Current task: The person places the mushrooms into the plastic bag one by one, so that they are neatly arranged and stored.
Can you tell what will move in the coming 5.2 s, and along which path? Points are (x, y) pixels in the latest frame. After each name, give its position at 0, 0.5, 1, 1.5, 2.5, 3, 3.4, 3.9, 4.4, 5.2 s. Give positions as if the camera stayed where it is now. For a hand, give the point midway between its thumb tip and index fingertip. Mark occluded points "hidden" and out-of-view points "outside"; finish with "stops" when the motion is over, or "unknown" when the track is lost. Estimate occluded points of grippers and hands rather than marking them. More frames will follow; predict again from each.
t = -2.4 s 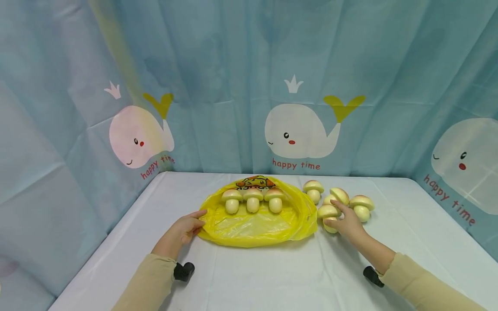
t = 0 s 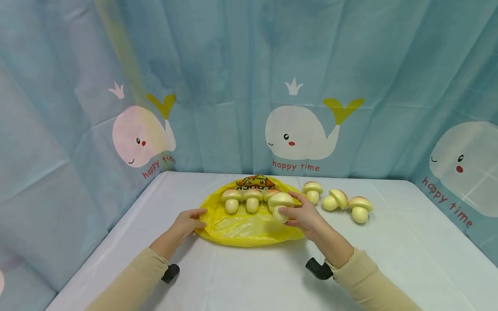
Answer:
cream toy mushroom: (281, 206) (266, 212) (252, 216) (242, 217) (225, 225) stops
right hand: (280, 202) (263, 209) (250, 214) (240, 215) (221, 223) (227, 222) (244, 214) (274, 205) (306, 196) (333, 191)

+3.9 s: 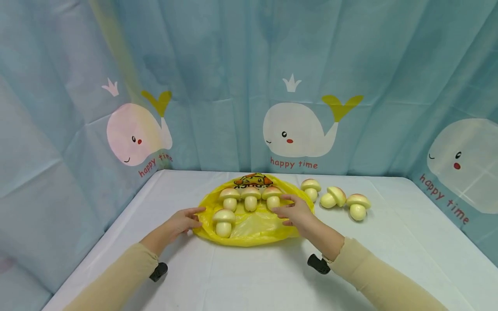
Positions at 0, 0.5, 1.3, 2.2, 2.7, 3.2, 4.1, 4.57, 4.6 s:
right hand: (272, 204) (304, 195) (332, 189) (343, 191) (347, 196) (351, 200) (356, 203) stops

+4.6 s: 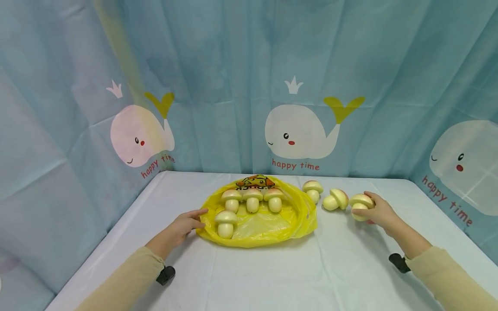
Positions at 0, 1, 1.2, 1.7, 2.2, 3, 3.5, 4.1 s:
cream toy mushroom: (361, 206) (353, 201) (349, 202) (341, 205) (331, 208) (316, 213) (305, 214) (295, 213)
right hand: (358, 202) (350, 197) (346, 197) (338, 200) (327, 203) (311, 209) (301, 210) (289, 209)

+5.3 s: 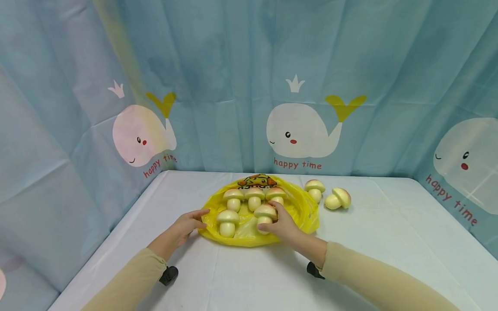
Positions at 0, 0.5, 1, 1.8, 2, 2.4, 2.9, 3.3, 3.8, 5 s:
cream toy mushroom: (265, 218) (258, 222) (253, 222) stops
right hand: (259, 214) (251, 219) (247, 220) (249, 222) (246, 221) (250, 221) (266, 217) (289, 206) (312, 198) (336, 194)

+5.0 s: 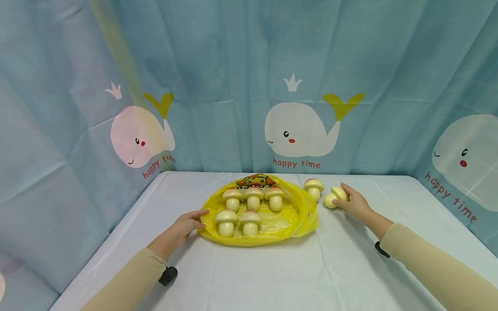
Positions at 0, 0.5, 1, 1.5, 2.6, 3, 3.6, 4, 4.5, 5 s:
cream toy mushroom: (337, 197) (339, 198) (340, 198) (337, 199) (316, 202) (300, 208) (279, 218) (274, 223) stops
right hand: (335, 193) (337, 193) (340, 191) (337, 192) (315, 197) (299, 203) (276, 212) (271, 218) stops

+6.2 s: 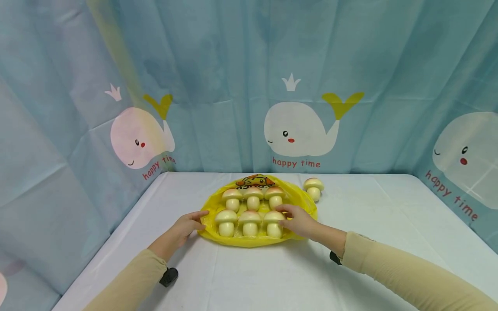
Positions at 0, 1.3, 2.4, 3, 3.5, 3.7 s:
right hand: (273, 218) (293, 194) (309, 183) (314, 184) (316, 177) (312, 180)

